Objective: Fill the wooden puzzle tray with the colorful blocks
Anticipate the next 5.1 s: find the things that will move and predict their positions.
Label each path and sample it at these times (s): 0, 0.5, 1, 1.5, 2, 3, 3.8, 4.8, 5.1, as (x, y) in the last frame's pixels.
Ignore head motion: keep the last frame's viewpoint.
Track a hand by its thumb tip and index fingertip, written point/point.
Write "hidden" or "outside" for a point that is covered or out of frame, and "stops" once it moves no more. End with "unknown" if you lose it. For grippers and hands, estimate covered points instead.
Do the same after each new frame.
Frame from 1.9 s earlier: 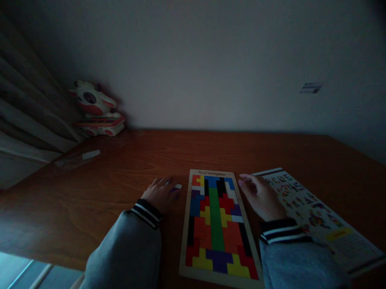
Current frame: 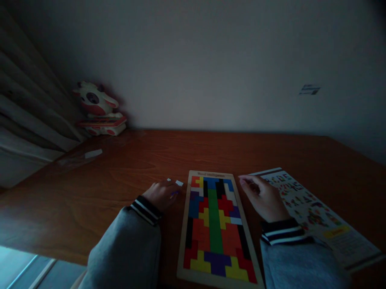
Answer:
purple block: (174, 193) (176, 192) (177, 192) (174, 189) (192, 191) (235, 195) (231, 206) stops
small white block: (179, 183) (179, 183) (179, 183) (179, 183) (179, 183) (179, 183) (179, 183) (177, 188) (174, 190)
left hand: (175, 193)/(182, 190) (178, 192)/(182, 192) (179, 196)/(181, 187) (182, 197)/(181, 186) (197, 189)/(193, 189) (189, 192)/(200, 188) (178, 183)/(180, 180) (174, 188)/(181, 187) (171, 190)/(179, 186)
right hand: (242, 181)/(239, 179) (241, 181)/(239, 180) (241, 181)/(238, 180) (240, 182)/(238, 181) (210, 202)/(207, 194) (233, 192)/(231, 193) (237, 188)/(231, 180) (235, 188)/(229, 190) (234, 188)/(229, 188)

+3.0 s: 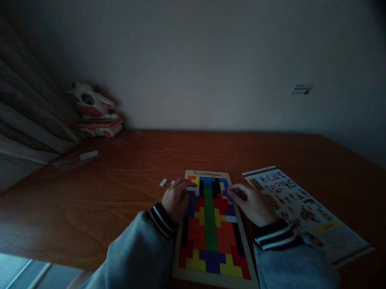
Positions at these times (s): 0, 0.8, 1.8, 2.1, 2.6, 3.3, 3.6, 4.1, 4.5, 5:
purple block: (229, 193) (227, 205) stops
small white block: (175, 183) (175, 183) (175, 187) (172, 189) (193, 194) (227, 184) (224, 193) (224, 196) stops
small white block: (163, 182) (163, 182) (163, 182) (163, 182) (163, 182) hidden hidden hidden hidden (206, 192)
left hand: (184, 192)/(196, 187) (174, 183)/(176, 180) (170, 188)/(177, 187) (167, 190)/(176, 186) (194, 194)/(196, 192) (170, 185)/(173, 184) (168, 191)/(175, 191) (171, 186)/(177, 187) (189, 188)/(188, 185) (199, 191)/(199, 191)
right hand: (228, 191)/(227, 192) (232, 186)/(227, 179) (230, 186)/(224, 189) (229, 187)/(225, 187) (212, 197)/(209, 192) (232, 183)/(229, 183) (229, 190)/(224, 193) (224, 193)/(225, 190) (219, 191)/(218, 192) (214, 196)/(210, 194)

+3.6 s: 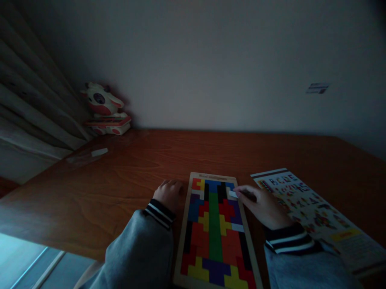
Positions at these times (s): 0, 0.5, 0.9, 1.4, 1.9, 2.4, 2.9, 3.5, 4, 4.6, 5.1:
small white block: hidden hidden hidden (215, 191) (234, 187) (230, 192) stops
left hand: (176, 189)/(182, 190) (179, 185)/(185, 186) (197, 187)/(196, 184) (208, 191)/(207, 190) (197, 190)/(199, 185) (197, 191)/(199, 187) (197, 193)/(200, 187) (197, 193)/(200, 186) (196, 193)/(200, 186) (190, 190)/(196, 185) (176, 204)/(186, 198)
right hand: (237, 191)/(233, 193) (232, 194)/(233, 191) (228, 192)/(227, 192) (223, 196)/(219, 194) (238, 189)/(234, 186) (232, 195)/(226, 193) (230, 193)/(228, 188) (231, 188)/(232, 184) (231, 192)/(230, 184) (234, 192)/(232, 185) (243, 206)/(237, 198)

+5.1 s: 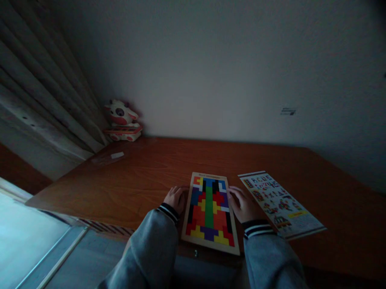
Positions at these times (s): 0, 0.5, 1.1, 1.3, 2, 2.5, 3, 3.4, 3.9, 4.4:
wooden puzzle tray: (210, 210) (210, 210) (210, 210) (210, 210) (210, 210) (210, 210) (210, 210) (210, 210) (220, 202) hidden
blue L-shaped block: (223, 183) (223, 183) (223, 183) (223, 183) (223, 183) (223, 183) (223, 183) (223, 183) (230, 176) hidden
purple block: (225, 196) (225, 196) (225, 196) (225, 196) (225, 196) (225, 196) (225, 196) (225, 196) (233, 186) hidden
small white block: (223, 190) (223, 190) (223, 190) (223, 190) (223, 190) (223, 190) (223, 190) (223, 190) (231, 182) hidden
small white block: (220, 186) (220, 186) (220, 186) (220, 186) (220, 186) (220, 186) (220, 186) (220, 186) (228, 178) hidden
bunch of colorful blocks: (209, 210) (209, 210) (209, 210) (209, 210) (209, 210) (209, 210) (209, 210) (209, 210) (218, 202) hidden
left hand: (183, 194)/(189, 191) (180, 205)/(189, 197) (184, 204)/(188, 198) (185, 204)/(189, 198) (184, 205)/(189, 198) (184, 205)/(189, 198) (185, 205)/(189, 198) (189, 210)/(194, 200) (200, 211)/(199, 195) (199, 205)/(200, 193)
right hand: (230, 195)/(227, 191) (233, 207)/(230, 199) (226, 210)/(224, 196) (229, 209)/(227, 196) (229, 211)/(229, 200) (230, 212)/(230, 201) (231, 210)/(232, 199) (235, 210)/(232, 203) (243, 213)/(245, 201) unknown

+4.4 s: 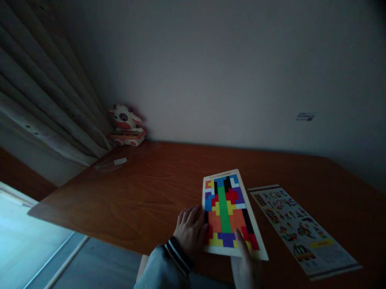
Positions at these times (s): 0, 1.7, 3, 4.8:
wooden puzzle tray: hidden (221, 193) (221, 202) (217, 202)
left hand: (205, 224)/(206, 210) (188, 220)/(190, 206) (185, 220)/(188, 212) (183, 220)/(184, 207)

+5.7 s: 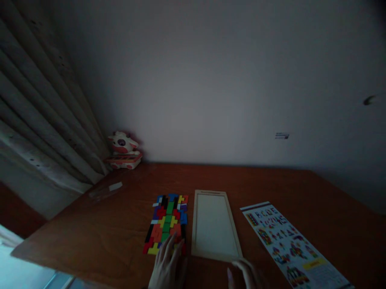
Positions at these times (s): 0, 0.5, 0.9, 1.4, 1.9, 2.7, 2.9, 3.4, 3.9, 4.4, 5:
left hand: (182, 258)/(183, 241) (198, 261)/(203, 248) (189, 258)/(195, 251) (180, 249)/(180, 237) (168, 251)/(165, 227) (167, 246)/(165, 230) (169, 252)/(172, 238) (164, 243)/(162, 229) (178, 244)/(178, 226) (177, 244)/(180, 229) (159, 247)/(152, 230)

